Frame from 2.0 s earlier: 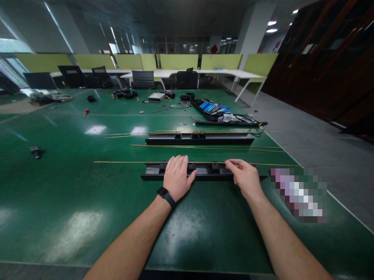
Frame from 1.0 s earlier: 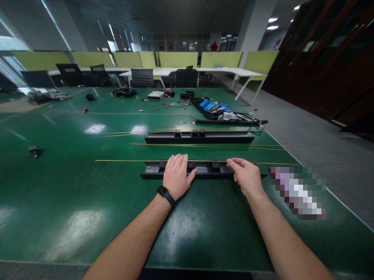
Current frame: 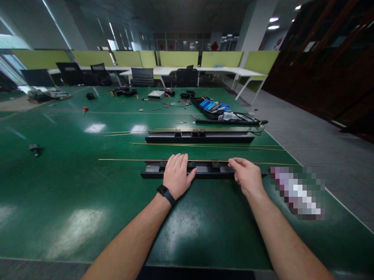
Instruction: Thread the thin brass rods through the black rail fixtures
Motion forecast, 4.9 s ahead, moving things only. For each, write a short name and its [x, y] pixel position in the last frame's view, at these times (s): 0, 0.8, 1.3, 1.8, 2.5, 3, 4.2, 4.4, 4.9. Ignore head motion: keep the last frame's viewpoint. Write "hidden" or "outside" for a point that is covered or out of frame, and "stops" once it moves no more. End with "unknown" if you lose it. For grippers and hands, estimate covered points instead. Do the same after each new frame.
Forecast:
thin brass rod: [206, 161] [208, 161] [208, 161] [210, 160] [211, 161] [210, 161] [214, 161] stops

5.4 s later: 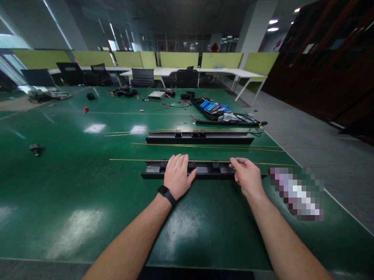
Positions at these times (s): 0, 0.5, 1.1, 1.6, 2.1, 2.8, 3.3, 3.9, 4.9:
thin brass rod: [217, 162] [217, 162] [219, 162] [219, 162] [220, 162] [222, 162] [223, 162] [225, 163] [226, 161]

